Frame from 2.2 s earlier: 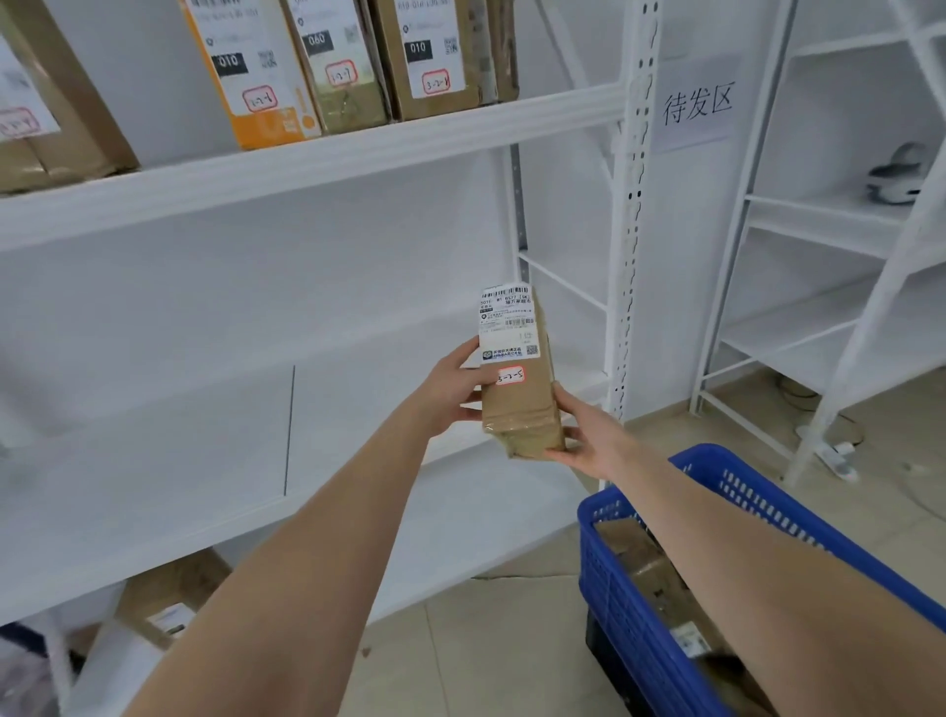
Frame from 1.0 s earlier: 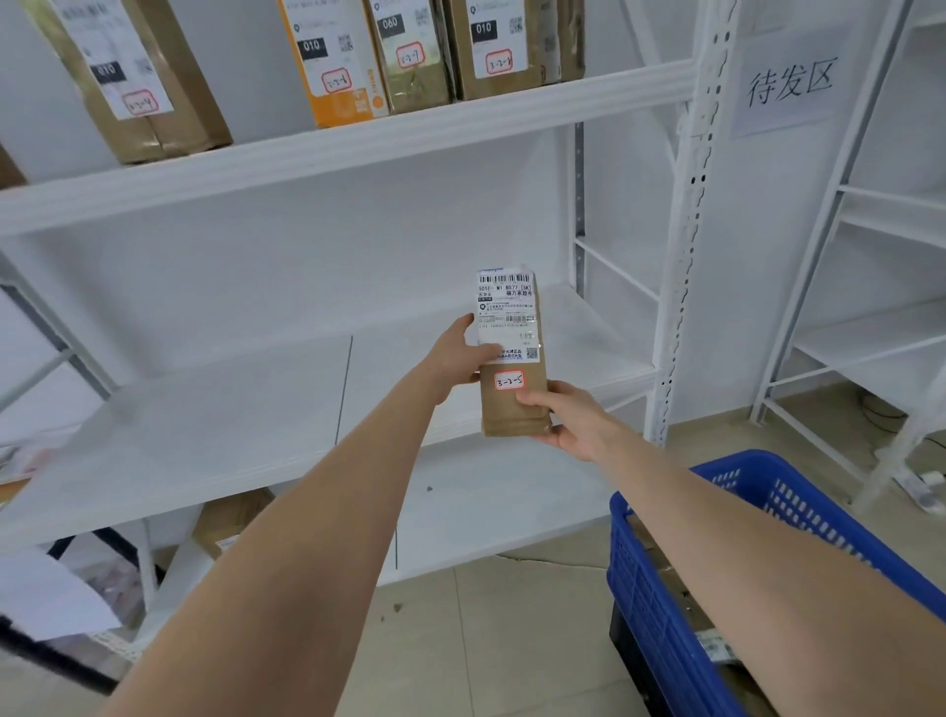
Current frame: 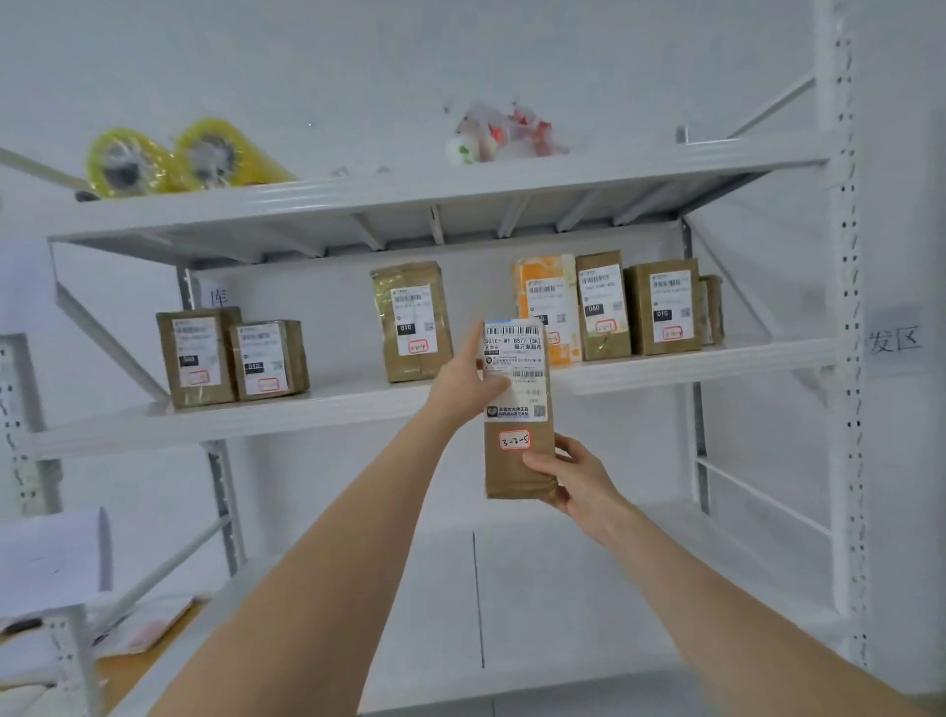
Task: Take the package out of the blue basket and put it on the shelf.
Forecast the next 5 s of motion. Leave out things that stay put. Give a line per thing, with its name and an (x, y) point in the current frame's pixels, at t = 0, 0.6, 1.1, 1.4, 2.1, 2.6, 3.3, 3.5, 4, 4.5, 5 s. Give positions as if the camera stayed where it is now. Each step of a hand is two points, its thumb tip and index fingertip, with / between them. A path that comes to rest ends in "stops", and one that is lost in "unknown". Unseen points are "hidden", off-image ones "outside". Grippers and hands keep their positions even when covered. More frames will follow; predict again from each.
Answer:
tall narrow cardboard package: (519, 409) (468, 297) (488, 301) (483, 316) (479, 320) (480, 320) (480, 320) (480, 319) (479, 320) (477, 309) hidden
left hand: (505, 379)/(477, 316) (452, 264)/(437, 213) (472, 278)/(463, 234) (467, 293)/(460, 253) (473, 291)/(476, 252) (471, 284)/(476, 258) (469, 290)/(477, 267) (469, 292)/(477, 267) (466, 287)/(479, 259) (549, 310)/(561, 282) (749, 479)/(777, 458)
right hand: (522, 457)/(535, 438) (474, 349)/(491, 322) (492, 341)/(498, 320) (490, 349)/(494, 330) (493, 347)/(496, 304) (497, 359)/(480, 323) (487, 346)/(483, 319) (479, 340)/(478, 315) (498, 355)/(481, 329) (574, 348)/(575, 329) (800, 524)/(812, 499)

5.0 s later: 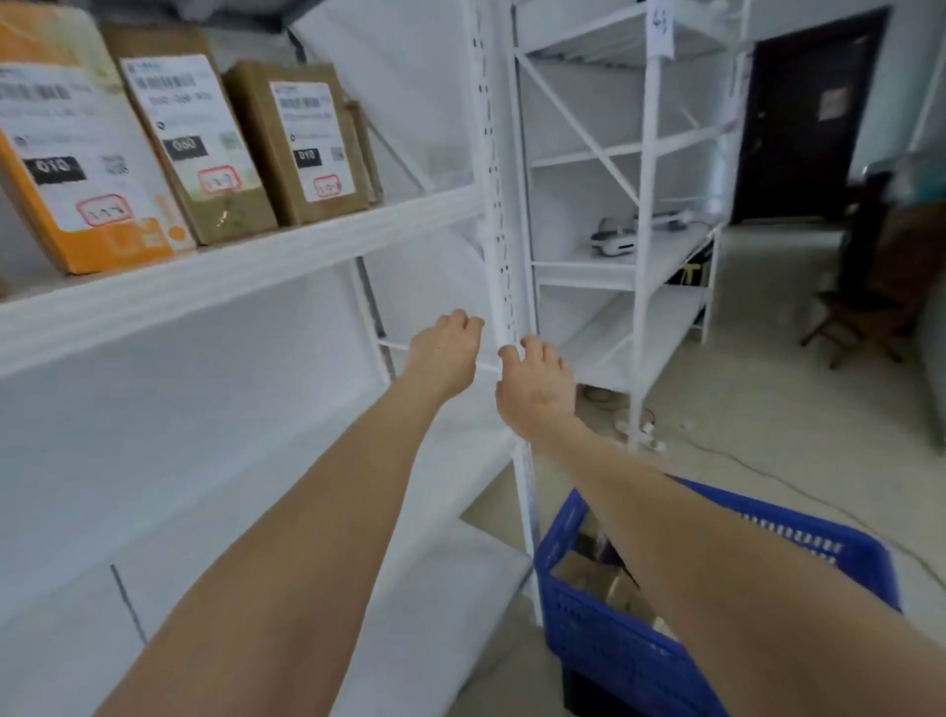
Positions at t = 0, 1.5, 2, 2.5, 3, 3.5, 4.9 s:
squarish cardboard package with yellow label: hidden (714, 537) (696, 537) (681, 465) (687, 455) (613, 440) (369, 605)
left hand: (454, 350)/(471, 317) (692, 556)/(688, 553) (670, 533)/(653, 535) (682, 449)/(651, 469) (696, 470)/(643, 418) (597, 429)/(566, 436) (316, 606)/(266, 600)
right hand: (506, 379)/(507, 349) (702, 542)/(746, 543) (687, 529)/(715, 536) (706, 476)/(701, 479) (702, 425)/(693, 448) (642, 442)/(627, 456) (419, 574)/(422, 592)

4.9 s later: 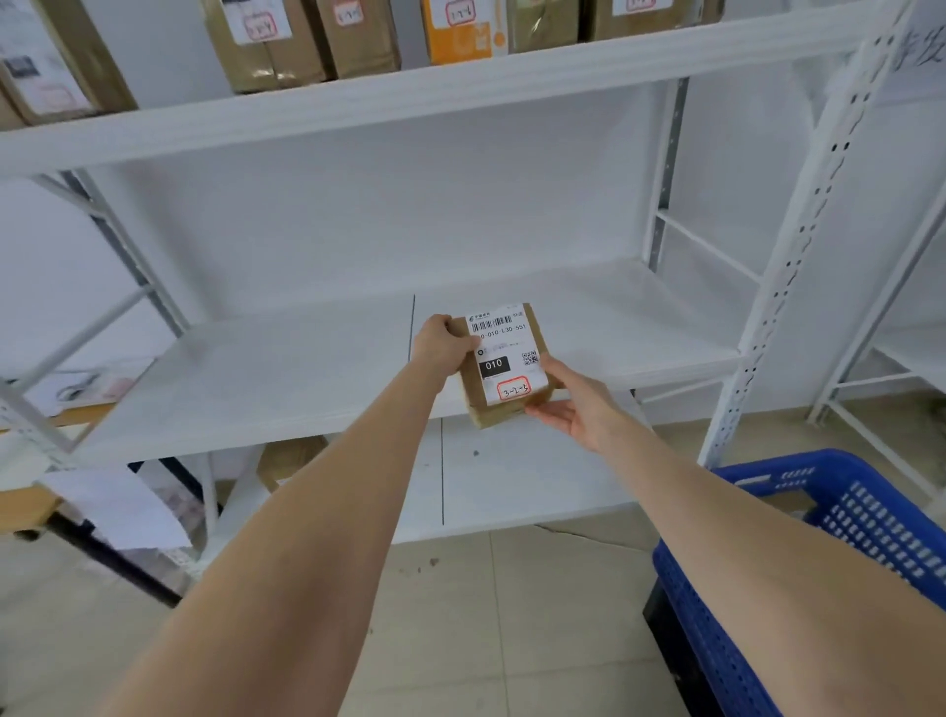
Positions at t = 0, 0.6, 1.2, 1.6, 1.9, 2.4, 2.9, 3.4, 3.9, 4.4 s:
squarish cardboard package with yellow label: (501, 362) (359, 273) (71, 50) outside (77, 22) (125, 48) (128, 46) (116, 45) (123, 48) (135, 49)
left hand: (474, 342)/(454, 325) (321, 246)/(299, 219) outside outside outside outside outside outside outside outside
right hand: (536, 359)/(536, 379) (391, 294)/(403, 299) (133, 92)/(155, 95) (76, 23)/(89, 11) (132, 62)/(126, 60) (169, 75)/(175, 85) (163, 76)/(193, 60) (149, 91)/(114, 27) (138, 76)/(126, 32) (149, 81)/(143, 50)

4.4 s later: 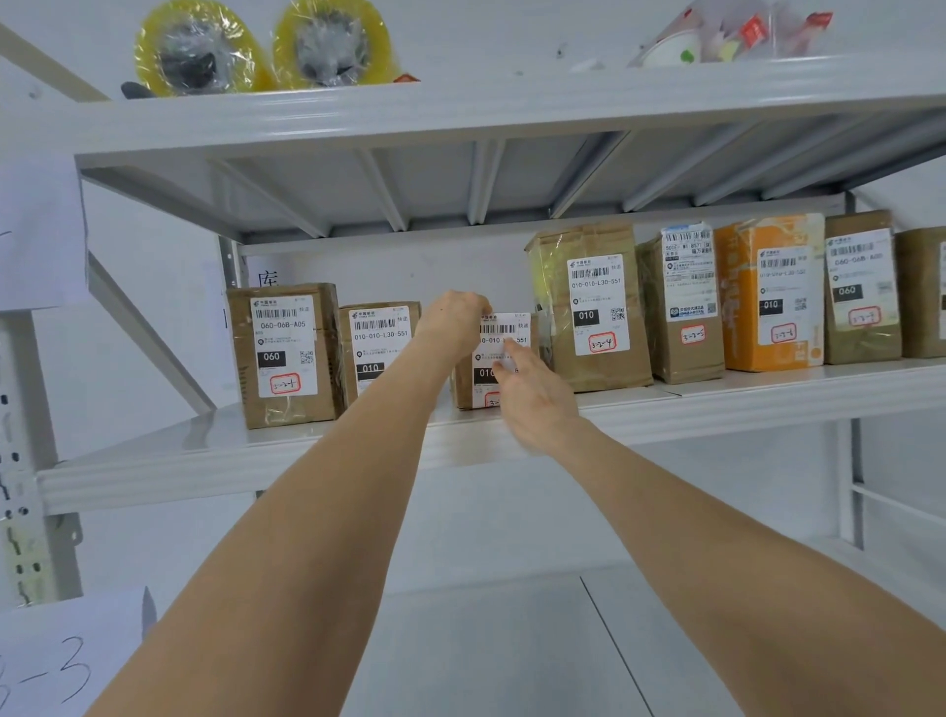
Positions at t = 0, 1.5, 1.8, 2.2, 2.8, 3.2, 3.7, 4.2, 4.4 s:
left hand: (462, 314)/(484, 302) outside outside outside outside outside outside outside outside
right hand: (508, 388)/(498, 360) outside outside unknown

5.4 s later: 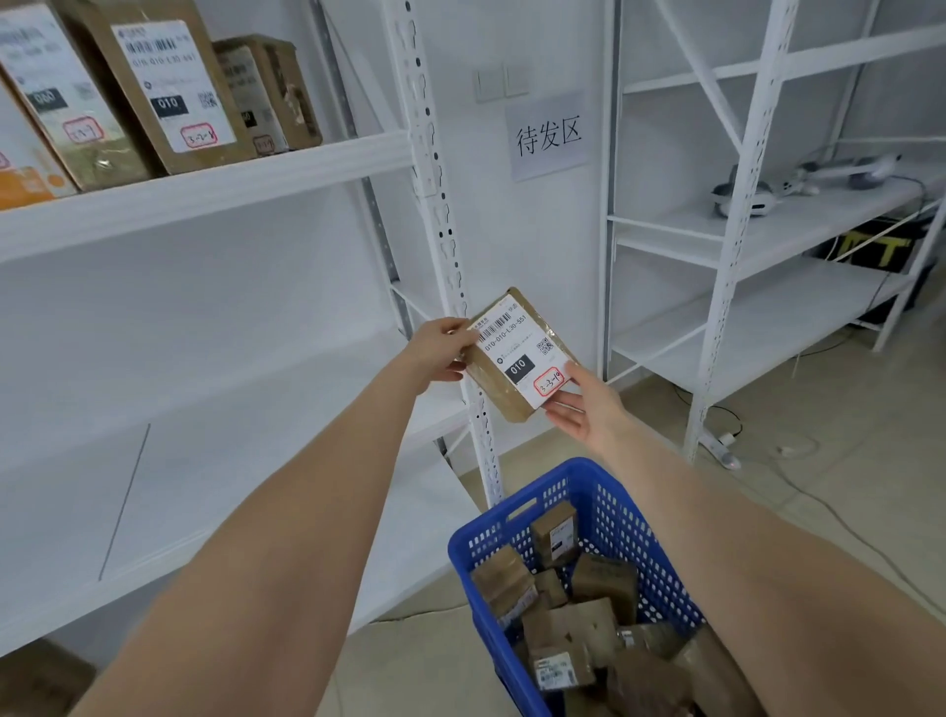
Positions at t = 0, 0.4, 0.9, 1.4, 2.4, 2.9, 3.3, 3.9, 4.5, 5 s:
small brown package with 010 label: (519, 353) (488, 341) (413, 378) (331, 397) (403, 384) (399, 392) (398, 389) (395, 392) (389, 381) (387, 376)
left hand: (477, 334)/(472, 326) (445, 311)/(433, 304) (362, 350)/(362, 337) (277, 371)/(279, 361) (379, 375)/(378, 364) (379, 389)/(374, 377) (375, 383)/(368, 362) (375, 384)/(381, 374) (373, 373)/(378, 365) (371, 372)/(375, 360)
right hand: (562, 368)/(560, 376) (530, 374)/(528, 370) (456, 413)/(456, 404) (366, 425)/(369, 419) (429, 407)/(417, 395) (421, 415)/(413, 401) (418, 388)/(426, 352) (409, 373)/(396, 364) (400, 364)/(392, 357) (395, 363)/(388, 353)

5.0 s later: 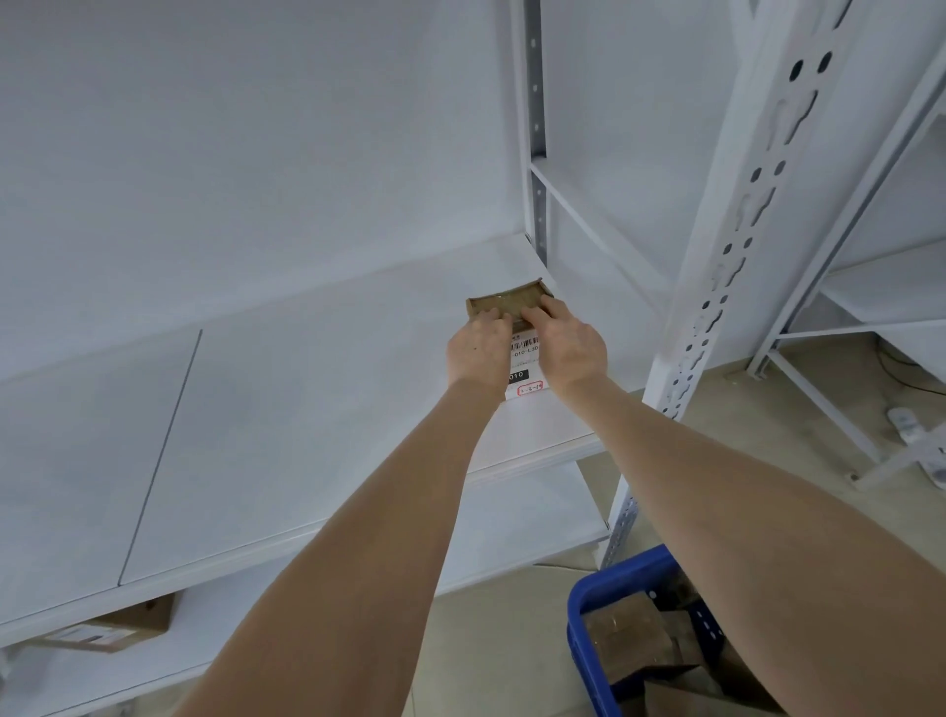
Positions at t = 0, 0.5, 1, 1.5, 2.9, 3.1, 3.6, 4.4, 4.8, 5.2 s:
left hand: (499, 348)/(505, 324) (570, 385)/(581, 347) outside/(876, 706) outside outside outside outside/(629, 704) outside outside outside
right hand: (541, 337)/(530, 311) (642, 408)/(620, 352) outside outside outside outside outside outside outside outside

